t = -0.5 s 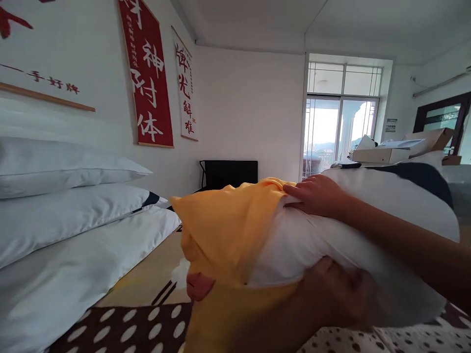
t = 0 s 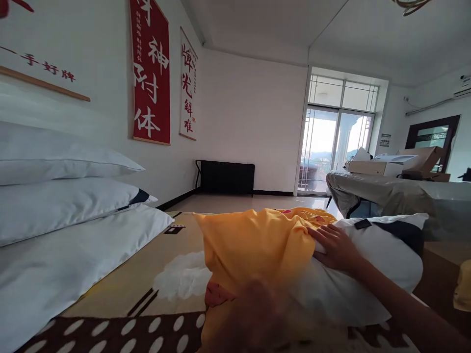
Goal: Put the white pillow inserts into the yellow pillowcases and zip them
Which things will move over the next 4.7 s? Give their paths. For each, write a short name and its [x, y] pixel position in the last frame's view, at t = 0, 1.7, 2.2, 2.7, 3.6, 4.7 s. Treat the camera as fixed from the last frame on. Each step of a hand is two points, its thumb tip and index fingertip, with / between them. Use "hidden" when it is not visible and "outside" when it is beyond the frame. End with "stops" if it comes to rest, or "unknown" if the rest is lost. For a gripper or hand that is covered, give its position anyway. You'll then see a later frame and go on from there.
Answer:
white pillow insert with navy stripe: [346, 267] [342, 269] [328, 270] [329, 276] [332, 271] [337, 275]
yellow rabbit-print pillowcase: [254, 255] [251, 261] [248, 265] [246, 267] [248, 264] [259, 259]
right hand: [310, 249]/[306, 231] [310, 232]/[304, 223] [309, 225]/[301, 217] [319, 214]/[314, 209] [321, 208]/[322, 212] [335, 243]/[329, 242]

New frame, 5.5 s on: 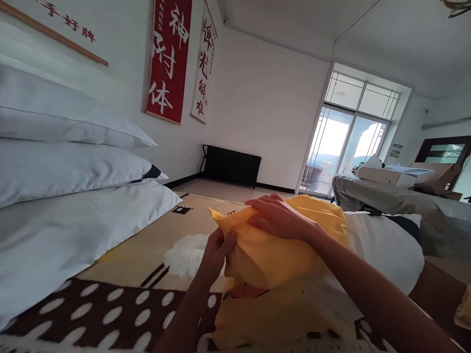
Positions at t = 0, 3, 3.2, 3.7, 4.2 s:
white pillow insert with navy stripe: [361, 255] [379, 259] stops
yellow rabbit-print pillowcase: [280, 255] [276, 260] [276, 259] [277, 265] [278, 265]
left hand: [236, 230]/[240, 227] [222, 231]/[218, 235] [222, 229]/[218, 233] [223, 231]/[219, 236] [230, 238]/[227, 235]
right hand: [254, 219]/[251, 214] [254, 211]/[262, 221] [261, 210]/[264, 219] [236, 218]/[236, 220] [236, 224]/[241, 230]

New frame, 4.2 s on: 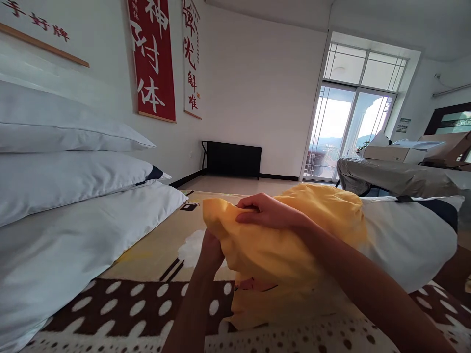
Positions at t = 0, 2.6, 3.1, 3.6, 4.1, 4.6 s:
white pillow insert with navy stripe: [386, 240] [385, 239] [383, 239] [386, 237] [390, 237] [378, 255]
left hand: [234, 230]/[231, 228] [213, 221]/[221, 223] [233, 220]/[232, 226] [234, 218]/[229, 225] [225, 219]/[225, 223] [238, 221]/[234, 228]
right hand: [237, 218]/[243, 223] [236, 209]/[243, 209] [238, 209]/[242, 211] [244, 210]/[248, 210] [273, 207]/[280, 209] [301, 198]/[307, 200]

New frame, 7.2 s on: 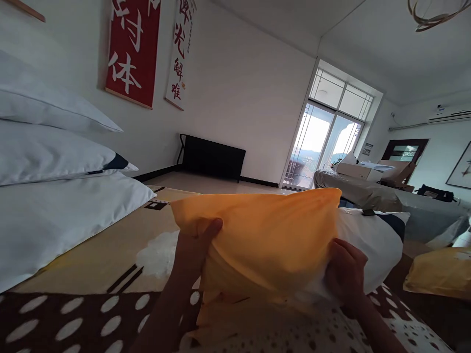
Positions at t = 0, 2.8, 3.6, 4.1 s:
white pillow insert with navy stripe: [357, 240] [381, 242] [348, 253] [360, 261]
yellow rabbit-print pillowcase: [265, 245] [253, 234] [254, 232] [249, 243]
right hand: [333, 260]/[332, 245] [315, 262]/[315, 268] [305, 229]/[299, 213] [302, 235]/[304, 218]

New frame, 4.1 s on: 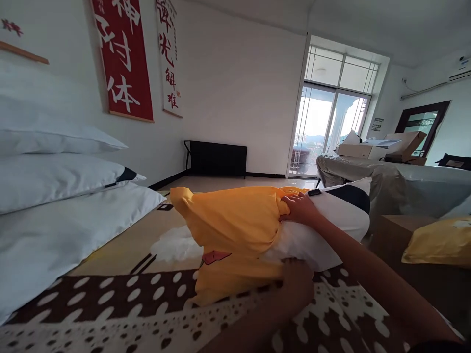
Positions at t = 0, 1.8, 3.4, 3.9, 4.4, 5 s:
white pillow insert with navy stripe: [309, 235] [239, 257] [234, 282] stops
yellow rabbit-print pillowcase: [232, 230] [232, 210] [220, 222] [223, 231] [226, 240] [230, 236]
left hand: [309, 283]/[305, 278] [202, 230]/[195, 229] [149, 236]/[147, 240] unknown
right hand: [279, 219]/[282, 204] [277, 228]/[275, 225] [298, 228]/[288, 226] [307, 267]/[303, 268] unknown

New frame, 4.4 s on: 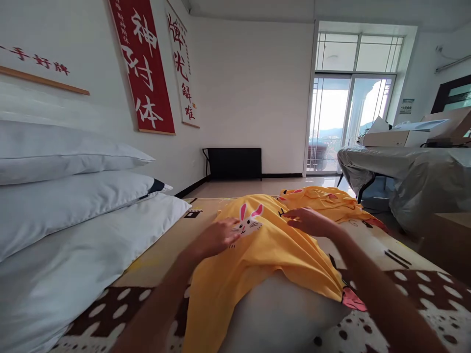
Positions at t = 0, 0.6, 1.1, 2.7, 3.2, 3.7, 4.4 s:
yellow rabbit-print pillowcase: [258, 250] [260, 245] [259, 245] [254, 244] [256, 248] [264, 248] [258, 225]
left hand: [240, 238]/[243, 233] [237, 233]/[241, 231] [237, 236]/[238, 239] [251, 199]/[250, 196] [246, 223]/[241, 215] [197, 297]/[206, 283] [183, 242]/[188, 237]

